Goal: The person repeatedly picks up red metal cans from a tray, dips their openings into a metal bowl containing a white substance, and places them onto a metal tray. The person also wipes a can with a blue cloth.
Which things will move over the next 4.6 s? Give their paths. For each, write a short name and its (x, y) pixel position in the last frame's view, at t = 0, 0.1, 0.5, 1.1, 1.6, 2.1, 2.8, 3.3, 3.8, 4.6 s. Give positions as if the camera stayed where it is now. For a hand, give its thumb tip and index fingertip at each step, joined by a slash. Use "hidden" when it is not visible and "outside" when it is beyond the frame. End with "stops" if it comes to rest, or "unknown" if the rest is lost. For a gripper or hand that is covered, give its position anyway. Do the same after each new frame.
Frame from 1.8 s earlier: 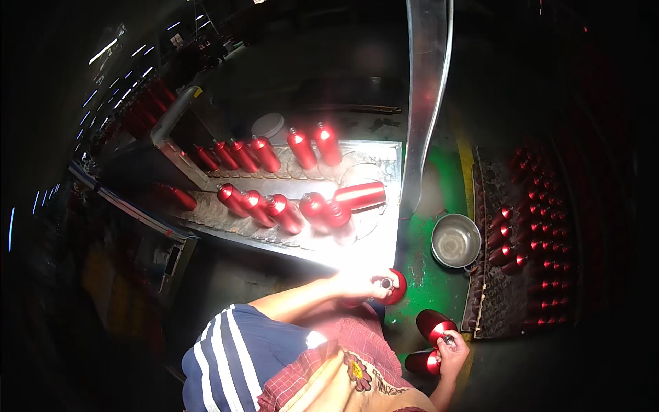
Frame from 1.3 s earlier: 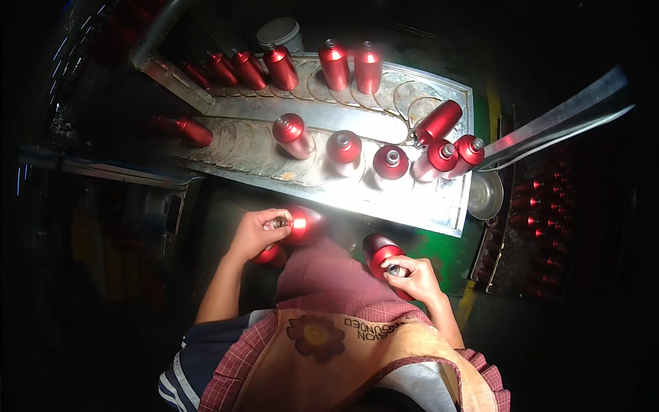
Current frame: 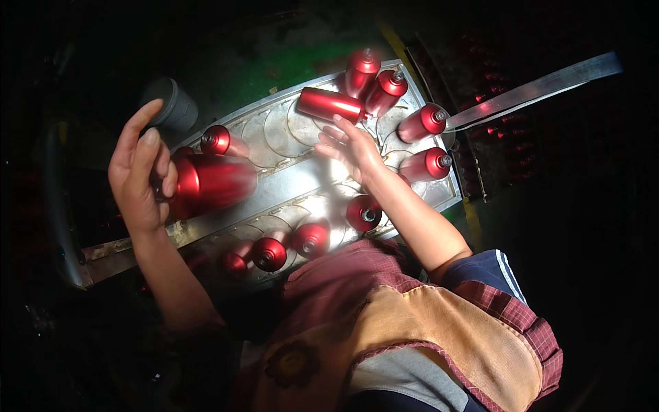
red metal can: (332, 105) (332, 105) (298, 111) (359, 117) (395, 124) (340, 136) (324, 131) (285, 187) (281, 213) (305, 186)
red metal can: (209, 184) (225, 141) (222, 131) (282, 88) (232, 127) (195, 164) hidden hidden hidden hidden
left hand: (148, 139)/(155, 111) (205, 98)/(206, 85) (215, 100)/(213, 90) (278, 93)/(273, 76) (210, 117)/(206, 108) (191, 137)/(181, 121) (184, 156)/(185, 145) (237, 225)/(281, 199) (232, 248)/(255, 201) (291, 247)/(234, 197)
right hand: (336, 119)/(334, 121) (325, 102)/(322, 115) (315, 103)/(310, 114) (373, 108)/(333, 112) (400, 95)/(355, 96) (359, 94)/(332, 98) (347, 93)/(321, 95) (326, 206)/(285, 125) (320, 236)/(285, 124) (363, 106)/(330, 106)

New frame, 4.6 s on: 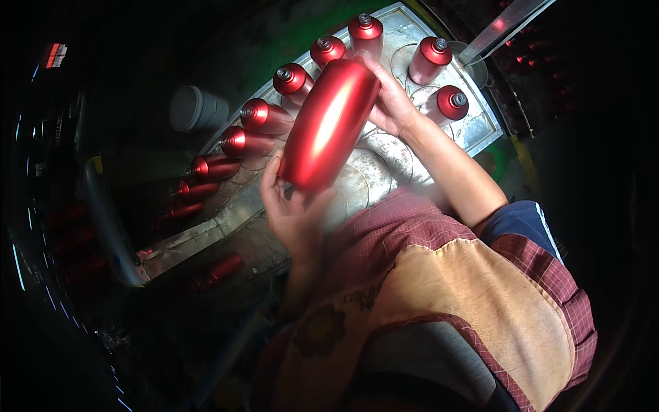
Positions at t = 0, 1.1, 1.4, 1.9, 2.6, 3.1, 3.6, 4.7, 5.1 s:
red metal can: (329, 126) (302, 184) (311, 185) (402, 224) (352, 365) (321, 366) (323, 365) hidden hidden
left hand: (335, 189)/(275, 156) (289, 231)/(304, 199) (301, 233)/(314, 200) (408, 265)/(392, 235) (353, 363)/(333, 361) (328, 357)/(318, 369) (351, 349)/(348, 352) (523, 78)/(522, 82) (508, 41)/(507, 43)
right hand: (367, 53)/(340, 62) (295, 110)/(288, 125) (308, 115)/(298, 126) (418, 225)/(386, 190) (365, 354)/(345, 344) (361, 332)/(355, 327) (398, 311)/(393, 305) (563, 129)/(562, 126) (547, 70)/(546, 66)

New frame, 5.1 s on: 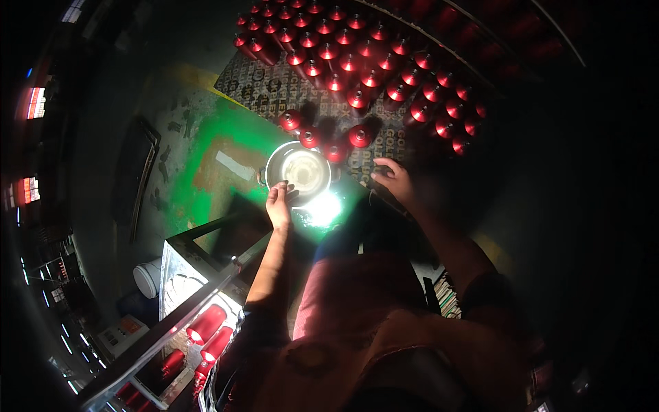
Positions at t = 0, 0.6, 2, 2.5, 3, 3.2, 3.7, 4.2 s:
red metal can: (291, 122) (285, 129) (300, 362) outside (174, 349) (166, 347) (172, 351) (172, 351)
red metal can: (310, 137) hidden hidden outside (179, 379) (163, 380) (162, 374) (161, 392)
red metal can: (335, 152) (335, 158) (350, 363) outside (168, 354) (155, 342) (159, 371) (159, 371)
red metal can: (359, 137) hidden (390, 350) (272, 404) (192, 345) (182, 336) (185, 363) (207, 373)
left hand: (279, 185)/(284, 183) (289, 122)/(277, 116) (294, 393)/(287, 388) outside (169, 363)/(166, 360) (160, 362)/(157, 358) (153, 362)/(152, 359) (211, 389)/(204, 384)
right hand: (371, 180)/(372, 166) (338, 139)/(336, 131) (356, 382)/(351, 379) outside (162, 358)/(158, 355) (152, 347)/(149, 343) (160, 376)/(153, 371) (181, 390)/(176, 386)

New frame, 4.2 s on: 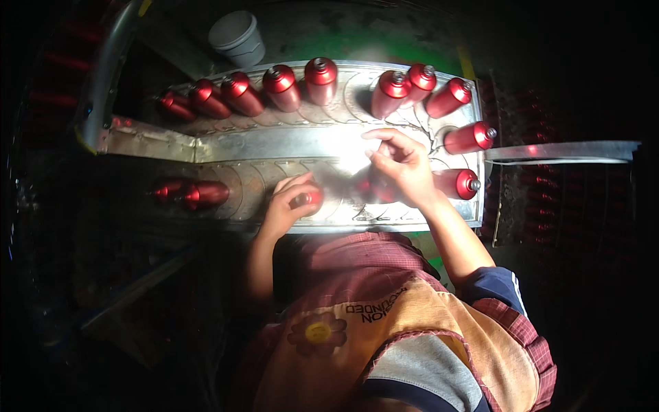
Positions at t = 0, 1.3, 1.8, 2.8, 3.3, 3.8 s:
red metal can: hidden hidden (545, 188) (522, 181) (489, 146) (491, 146)
red metal can: hidden hidden hidden (526, 211) (502, 173) (512, 175)
left hand: (311, 210)/(312, 192) (497, 244)/(495, 241) (537, 200)/(543, 200) (519, 173)/(514, 171) (481, 137)/(487, 142) (482, 138)/(488, 145)
right hand: (370, 155)/(364, 138) (524, 252)/(526, 247) (528, 233)/(534, 232) (529, 209)/(524, 203) (503, 160)/(494, 156) (512, 164)/(505, 160)

